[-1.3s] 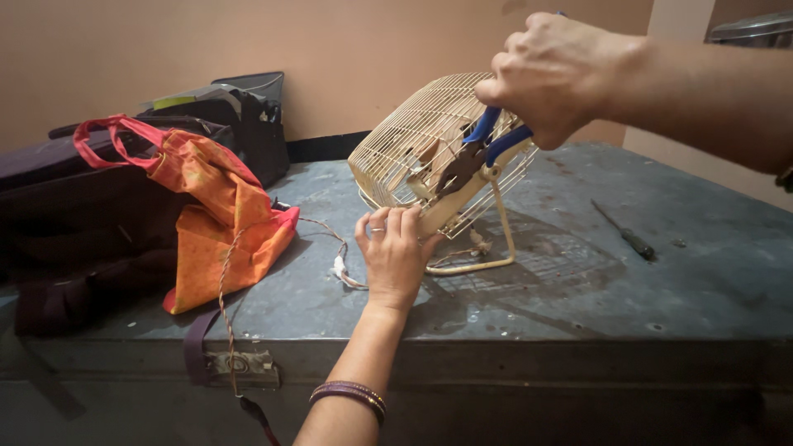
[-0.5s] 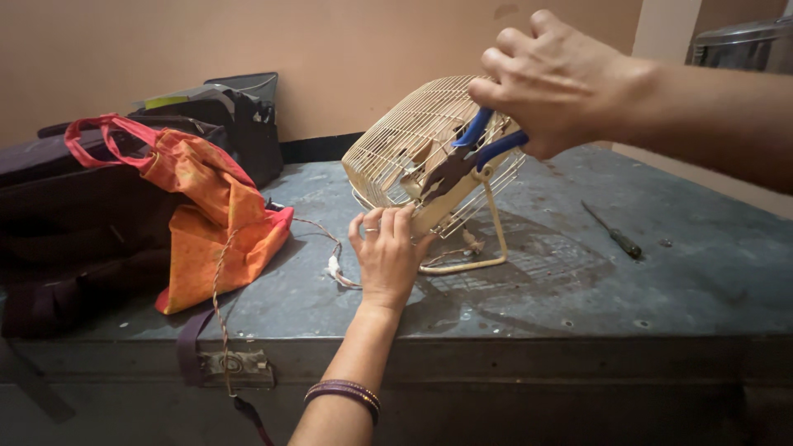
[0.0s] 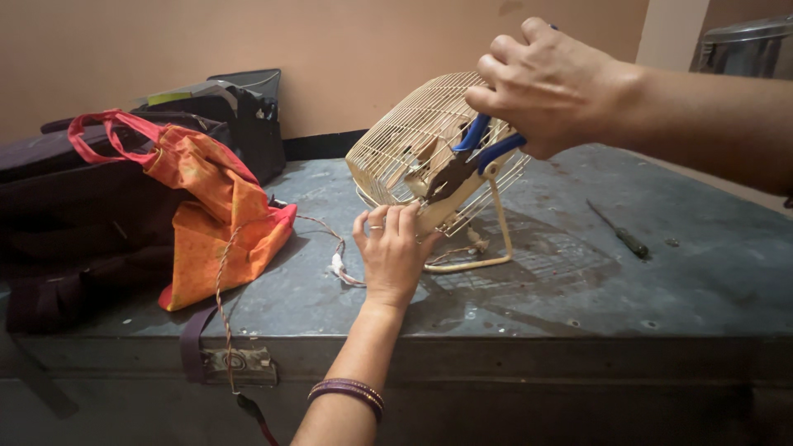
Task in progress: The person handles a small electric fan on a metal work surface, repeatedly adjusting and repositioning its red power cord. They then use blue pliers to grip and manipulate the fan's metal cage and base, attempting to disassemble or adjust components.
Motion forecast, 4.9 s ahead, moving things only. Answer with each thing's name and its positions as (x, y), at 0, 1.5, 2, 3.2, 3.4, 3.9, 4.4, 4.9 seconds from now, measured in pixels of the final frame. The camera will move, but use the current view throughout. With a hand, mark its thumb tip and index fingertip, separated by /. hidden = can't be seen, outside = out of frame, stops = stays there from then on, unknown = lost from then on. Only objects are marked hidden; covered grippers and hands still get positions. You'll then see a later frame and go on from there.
small cream wire-cage fan: (437, 161) (436, 162) (442, 164) (446, 169) (444, 169) (438, 165) (417, 172) (414, 169)
blue-handled pliers: (472, 156) (474, 156) (511, 148) (536, 195) (540, 195) (549, 186) (557, 185) (545, 152)
left hand: (439, 236)/(415, 204) (436, 237)/(413, 204) (437, 238)/(412, 205) (454, 235)/(447, 136) (450, 234)/(452, 141) (431, 235)/(435, 148) (386, 233)/(395, 148) (392, 237)/(388, 152)
right hand: (520, 130)/(496, 92) (528, 143)/(509, 106) (559, 133)/(536, 81) (590, 164)/(537, 137) (597, 163)/(541, 138) (606, 158)/(554, 130) (609, 161)/(570, 134) (589, 134)/(577, 99)

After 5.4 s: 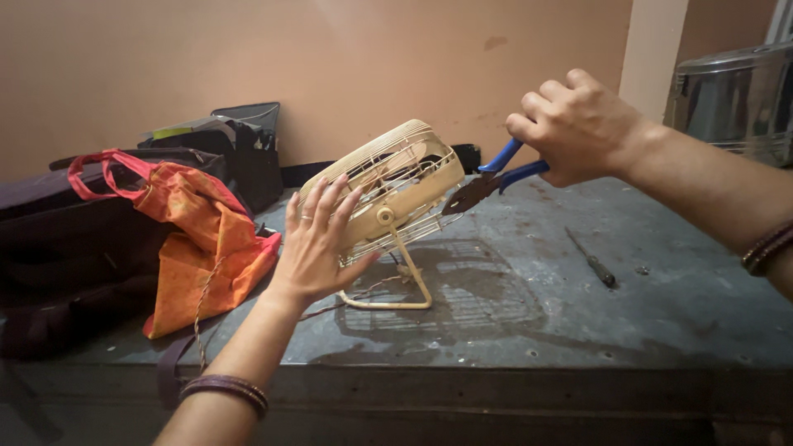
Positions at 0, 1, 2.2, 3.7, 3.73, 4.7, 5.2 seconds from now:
blue-handled pliers: (494, 178) (496, 154) (478, 154) stops
left hand: (378, 255)/(356, 188) (417, 247)/(401, 174) (407, 248)/(390, 173) stops
right hand: (538, 156)/(534, 127) (546, 145)/(561, 113) (517, 169)/(539, 110) (522, 158)/(528, 119) (522, 159)/(527, 119) (532, 173)/(540, 143) (529, 164)/(530, 127)

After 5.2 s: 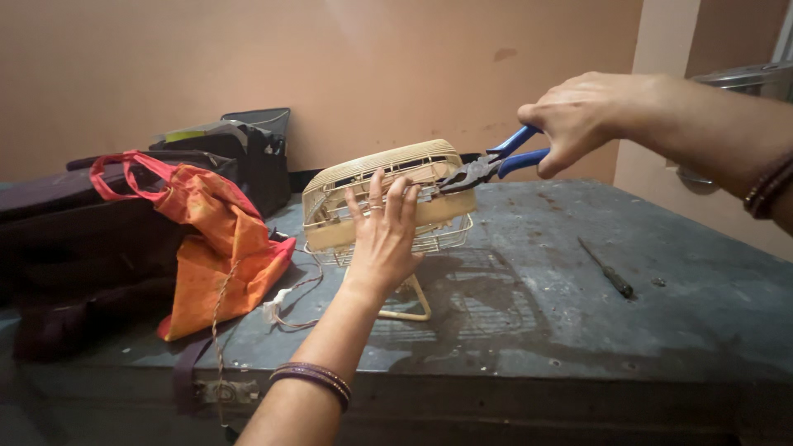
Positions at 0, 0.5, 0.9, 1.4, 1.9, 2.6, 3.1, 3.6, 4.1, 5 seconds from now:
blue-handled pliers: (498, 160) (507, 153) (494, 157) (497, 157) (499, 158) (511, 146) (500, 149) (489, 149) stops
right hand: (553, 174)/(554, 136) (561, 160)/(556, 102) (544, 164)/(543, 106) (549, 162)/(555, 121) (558, 174)/(557, 141) (561, 147)/(562, 92) (547, 151)/(544, 94) (537, 152)/(539, 94) (537, 157)/(540, 96) (530, 173)/(554, 117)

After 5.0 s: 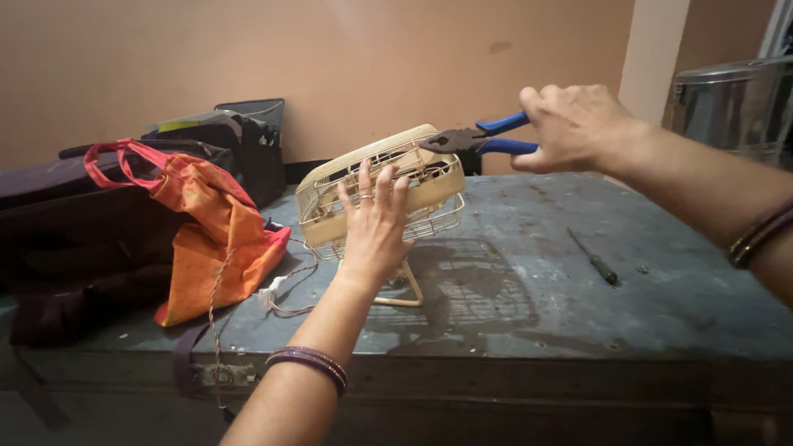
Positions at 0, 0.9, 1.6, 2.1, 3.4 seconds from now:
blue-handled pliers: (483, 139) (517, 148) (520, 230) (512, 262) (510, 266)
left hand: (410, 242)/(404, 178) (459, 240)/(444, 181) (483, 264)/(486, 261) (475, 277)/(479, 272) (449, 272)/(449, 269)
right hand: (519, 162)/(542, 109) (536, 183)/(571, 155) (535, 256)/(564, 241) (524, 281)/(543, 261) (513, 280)/(532, 267)

